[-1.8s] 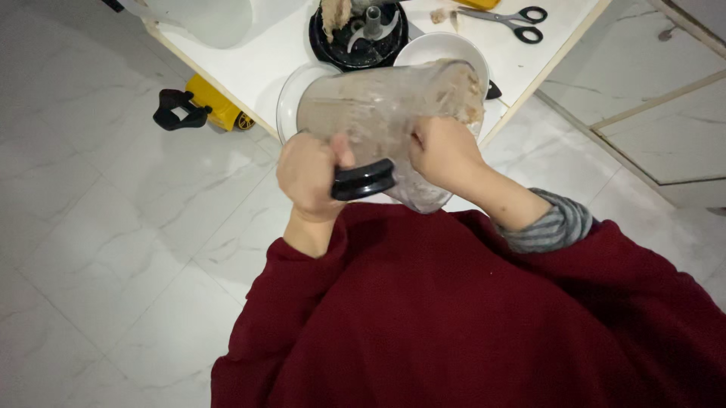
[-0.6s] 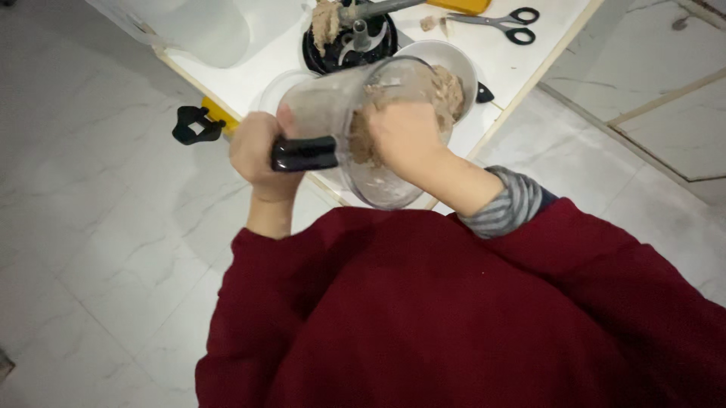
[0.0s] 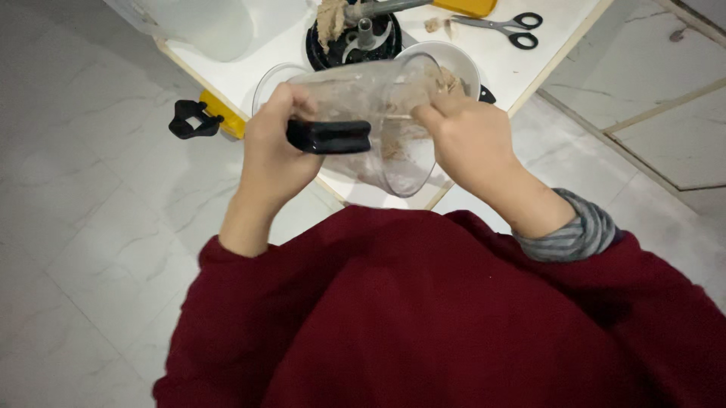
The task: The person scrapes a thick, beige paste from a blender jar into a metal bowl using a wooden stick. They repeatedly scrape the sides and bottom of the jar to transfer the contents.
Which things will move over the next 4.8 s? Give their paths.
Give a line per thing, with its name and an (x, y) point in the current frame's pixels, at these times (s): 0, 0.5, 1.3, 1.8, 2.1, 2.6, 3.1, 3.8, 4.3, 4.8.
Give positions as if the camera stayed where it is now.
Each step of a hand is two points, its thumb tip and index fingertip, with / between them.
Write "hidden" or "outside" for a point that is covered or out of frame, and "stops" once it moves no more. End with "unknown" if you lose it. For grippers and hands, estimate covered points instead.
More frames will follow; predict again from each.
clear blender jar with black handle: (354, 122) (345, 129) (342, 84) (356, 77) (360, 73) (349, 64) (368, 71) (335, 59) (367, 56) (415, 77)
small pale spatula stick: (395, 116) (392, 113) (383, 46) (400, 80) (408, 95) (419, 117) (419, 119) (419, 121) (460, 93) hidden
left hand: (325, 135)/(307, 116) (276, 49)/(264, 89) (194, 13)/(228, 55) outside/(226, 46) outside/(237, 51) (261, 17)/(269, 66) (342, 59)/(319, 90) outside/(287, 62) outside outside/(459, 13)
right hand: (440, 125)/(422, 117) (435, 133)/(420, 115) (409, 90)/(399, 59) (394, 94)/(382, 79) (396, 88)/(379, 79) (437, 132)/(437, 128) (408, 114)/(405, 101) (445, 122)/(426, 124) (492, 114)/(485, 102) (420, 104)/(429, 79)

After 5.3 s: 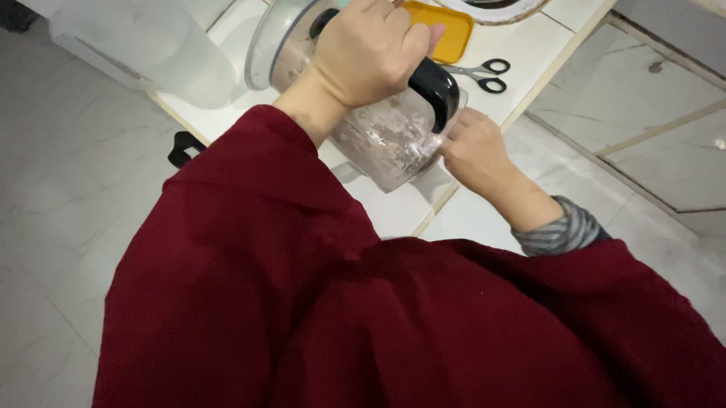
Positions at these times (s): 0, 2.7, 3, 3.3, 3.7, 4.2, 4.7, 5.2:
clear blender jar with black handle: (365, 100) hidden (322, 79) (325, 104) (312, 123) (322, 150) (297, 159) (305, 160)
small pale spatula stick: hidden (439, 148) (449, 156) (453, 156) (474, 162) (464, 116) (376, 148) (367, 156)
right hand: (442, 147)/(429, 139) (491, 150)/(465, 144) (494, 176)/(478, 167) (495, 189)/(478, 171) (519, 188)/(500, 172) (511, 135)/(505, 127) (391, 162)/(390, 161) (325, 162)/(334, 160)

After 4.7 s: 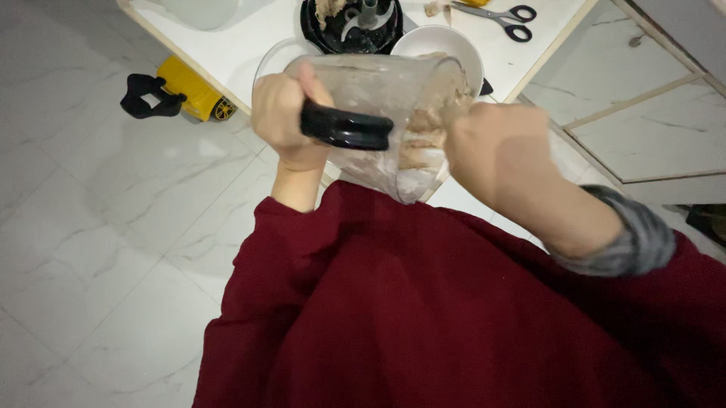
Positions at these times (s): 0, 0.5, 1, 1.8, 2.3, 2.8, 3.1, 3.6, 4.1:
clear blender jar with black handle: (369, 119) (369, 121) (362, 142) (338, 150) (328, 141) (333, 135) (351, 127) (362, 94) (334, 83)
small pale spatula stick: (449, 116) (448, 124) (446, 134) (382, 156) (367, 156) (351, 156) (374, 144) (487, 57) (499, 78)
left hand: (304, 64)/(302, 95) (258, 87)/(273, 114) (320, 166)/(297, 173) (320, 195)/(280, 208) (315, 193)/(277, 209) (311, 190)/(283, 204) (318, 184)/(290, 199) (319, 170)/(309, 181) (320, 160)/(304, 186)
right hand: (466, 133)/(463, 132) (377, 125)/(385, 124) (465, 132)/(473, 126) (394, 161)/(397, 161) (349, 150)/(355, 146) (361, 153)/(361, 152) (404, 145)/(397, 149) (561, 64)/(535, 75) (542, 83)/(536, 78)

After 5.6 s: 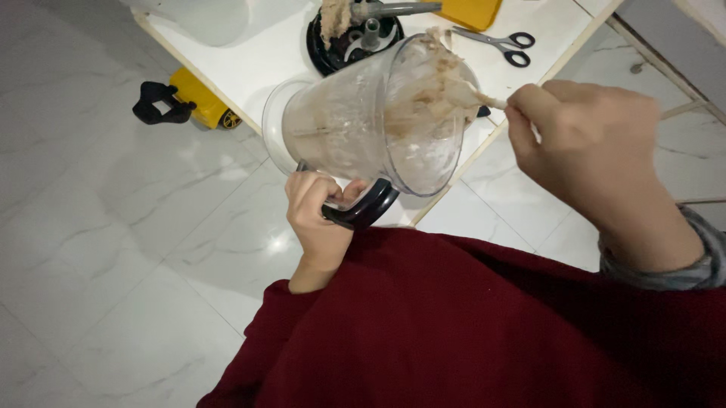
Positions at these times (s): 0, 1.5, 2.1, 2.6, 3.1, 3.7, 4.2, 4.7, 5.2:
clear blender jar with black handle: (372, 122) (363, 119) (364, 115) (366, 122) (358, 117) (357, 114) (361, 116) (376, 132) (379, 140)
small pale spatula stick: (482, 100) (471, 63) (447, 68) (393, 77) (354, 84) (325, 74) (319, 104) (323, 119) (327, 123)
left hand: (362, 181)/(337, 198) (347, 182)/(324, 207) (347, 183)/(325, 205) (354, 186)/(327, 209) (331, 188)/(317, 201) (320, 194)/(310, 203) (318, 189)/(305, 193) (317, 195)/(307, 204) (316, 197)/(308, 205)
right hand: (514, 104)/(530, 117) (504, 79)/(510, 88) (484, 81)/(491, 95) (382, 129)/(367, 121) (394, 98)/(391, 92) (388, 87)/(381, 83) (370, 100)/(350, 87) (365, 130)/(342, 110) (361, 133)/(332, 110)

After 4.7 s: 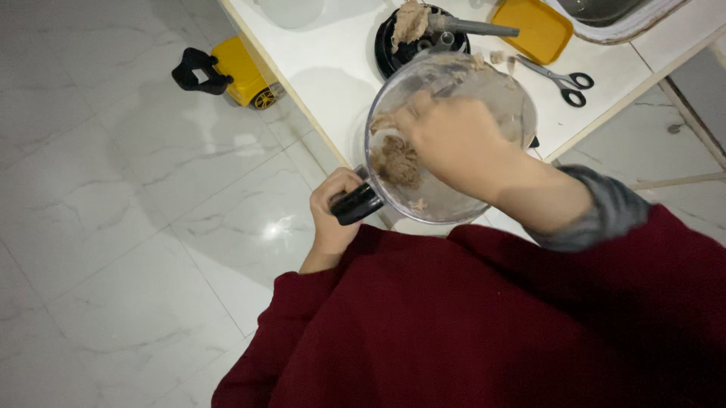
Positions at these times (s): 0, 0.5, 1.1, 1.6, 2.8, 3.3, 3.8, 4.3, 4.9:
clear blender jar with black handle: (437, 142) (439, 149) (442, 151) (442, 152) (430, 175) (418, 176) (454, 124) (522, 81) (576, 84)
small pale spatula stick: (391, 119) (399, 124) (386, 159) (420, 144) hidden hidden hidden hidden hidden
left hand: (366, 192)/(354, 200) (365, 194)/(356, 200) (372, 193)/(360, 205) (378, 195)/(363, 207) (396, 220)/(364, 221) (388, 226)/(373, 229) (393, 181)/(378, 192) (445, 137)/(427, 146) (504, 167)/(484, 172)
right hand: (431, 137)/(412, 115) (431, 140)/(407, 113) (408, 171)/(414, 159) (453, 178)/(442, 165) (462, 201)/(458, 201) (435, 219)/(437, 214) (479, 181)/(479, 158) (504, 155)/(512, 128) (525, 114)/(505, 80)

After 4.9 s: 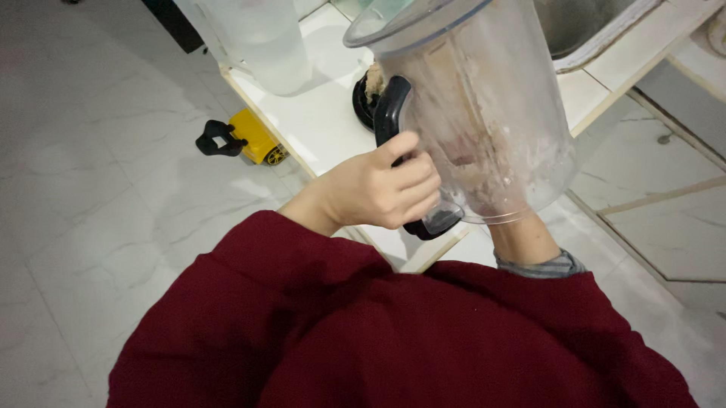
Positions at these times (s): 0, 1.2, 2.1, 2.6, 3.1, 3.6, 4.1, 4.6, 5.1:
clear blender jar with black handle: (471, 104) (410, 79) (406, 81) (385, 84) (373, 106) (375, 121) (368, 121) (381, 125) (385, 135)
small pale spatula stick: hidden (494, 150) (485, 148) (517, 147) (519, 159) (547, 155) (516, 141) (567, 134) (441, 56)
left hand: (427, 180)/(411, 186) (402, 132)/(392, 137) (406, 129)/(387, 139) (363, 120)/(351, 129) (337, 160)/(324, 147) (341, 173)/(327, 156) (340, 178)/(328, 164) (349, 185)/(344, 177) (372, 213)/(362, 204)
right hand: (471, 137)/(453, 110) (518, 154)/(507, 152) (503, 164)/(504, 161) (540, 159)/(542, 156) (541, 182)/(539, 180) (582, 180)/(578, 173) (546, 160)/(541, 160) (604, 152)/(602, 157) (476, 69)/(478, 60)

